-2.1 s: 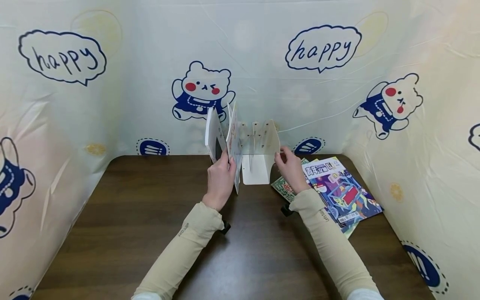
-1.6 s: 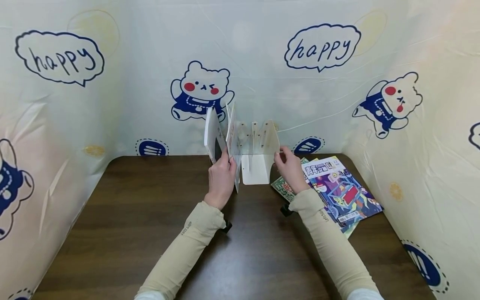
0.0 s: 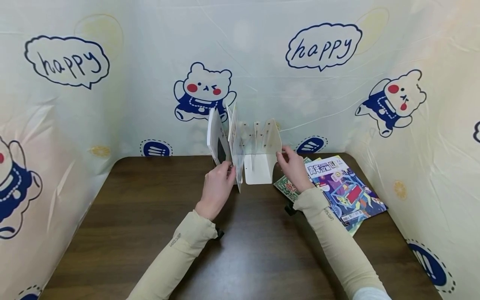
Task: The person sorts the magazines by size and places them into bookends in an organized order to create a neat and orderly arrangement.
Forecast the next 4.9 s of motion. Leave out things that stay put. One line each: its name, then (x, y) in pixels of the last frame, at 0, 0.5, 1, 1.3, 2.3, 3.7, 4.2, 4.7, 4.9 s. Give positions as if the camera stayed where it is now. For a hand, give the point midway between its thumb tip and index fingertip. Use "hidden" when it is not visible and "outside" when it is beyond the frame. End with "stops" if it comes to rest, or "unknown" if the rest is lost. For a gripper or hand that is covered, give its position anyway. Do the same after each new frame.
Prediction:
left hand: (226, 168) (214, 168) (203, 171) (202, 175) (200, 176) (208, 155) stops
right hand: (269, 150) (269, 154) (272, 159) (274, 165) (276, 190) (287, 198) (305, 194) (315, 194) (316, 195)

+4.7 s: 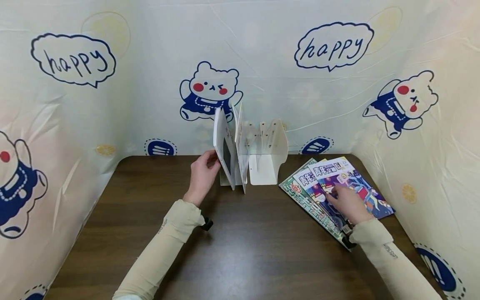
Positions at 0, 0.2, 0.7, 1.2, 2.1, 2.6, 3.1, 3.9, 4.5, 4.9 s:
purple illustrated magazine with yellow back cover: (353, 189) (353, 189) (354, 190) (355, 190) (358, 192) (358, 190) (344, 181) (346, 167) (341, 163) (341, 159)
right hand: (322, 196) (322, 197) (324, 197) (326, 202) (329, 200) (334, 200) (340, 190) (347, 180) (345, 181) (343, 182)

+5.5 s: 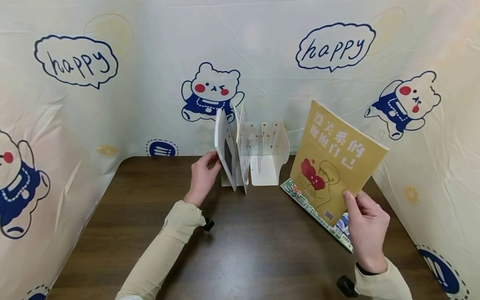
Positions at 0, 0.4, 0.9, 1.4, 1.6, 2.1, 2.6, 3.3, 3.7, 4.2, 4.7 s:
purple illustrated magazine with yellow back cover: (337, 162) (326, 161) (310, 158) (287, 153) (281, 152) (267, 146) (259, 145) (253, 149) (250, 150) (248, 151) (246, 151)
right hand: (338, 190) (329, 190) (313, 185) (292, 176) (285, 173) (270, 162) (260, 160) (251, 162) (245, 171) (242, 171) (240, 172)

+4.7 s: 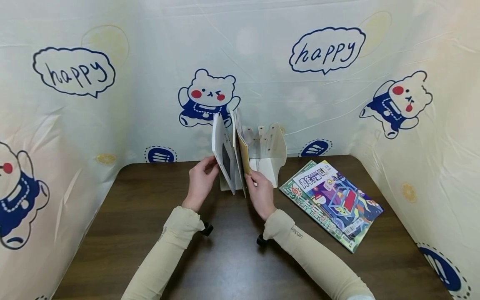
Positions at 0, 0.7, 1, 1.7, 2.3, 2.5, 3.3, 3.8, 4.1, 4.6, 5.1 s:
right hand: (238, 174) (237, 173) (238, 176) (251, 183) (272, 188) (278, 188) (304, 195) (310, 200) (312, 200) (313, 203) (315, 207)

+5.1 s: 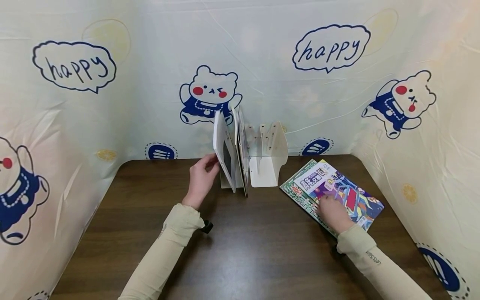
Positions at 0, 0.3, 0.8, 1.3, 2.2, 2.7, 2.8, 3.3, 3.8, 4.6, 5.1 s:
purple illustrated magazine with yellow back cover: (341, 197) (341, 197) (345, 196) (347, 195) (351, 193) (342, 181) (342, 180) (344, 176) (338, 173) (330, 170) (314, 171)
right hand: (316, 207) (317, 208) (321, 211) (324, 211) (334, 205) (339, 200) (339, 199) (341, 194) (341, 192) (332, 191) (320, 196)

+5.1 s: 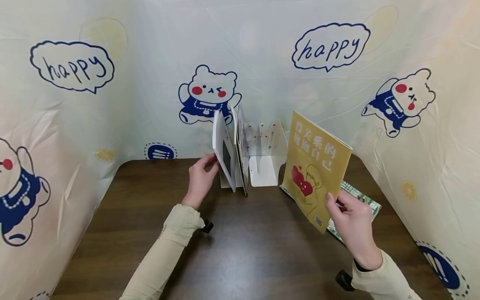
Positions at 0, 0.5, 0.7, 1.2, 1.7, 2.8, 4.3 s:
purple illustrated magazine with yellow back cover: (314, 171) (296, 169) (290, 164) (270, 155) (262, 150) (251, 145) (242, 152)
right hand: (320, 195) (303, 191) (296, 186) (274, 174) (264, 166) (250, 160) (241, 171)

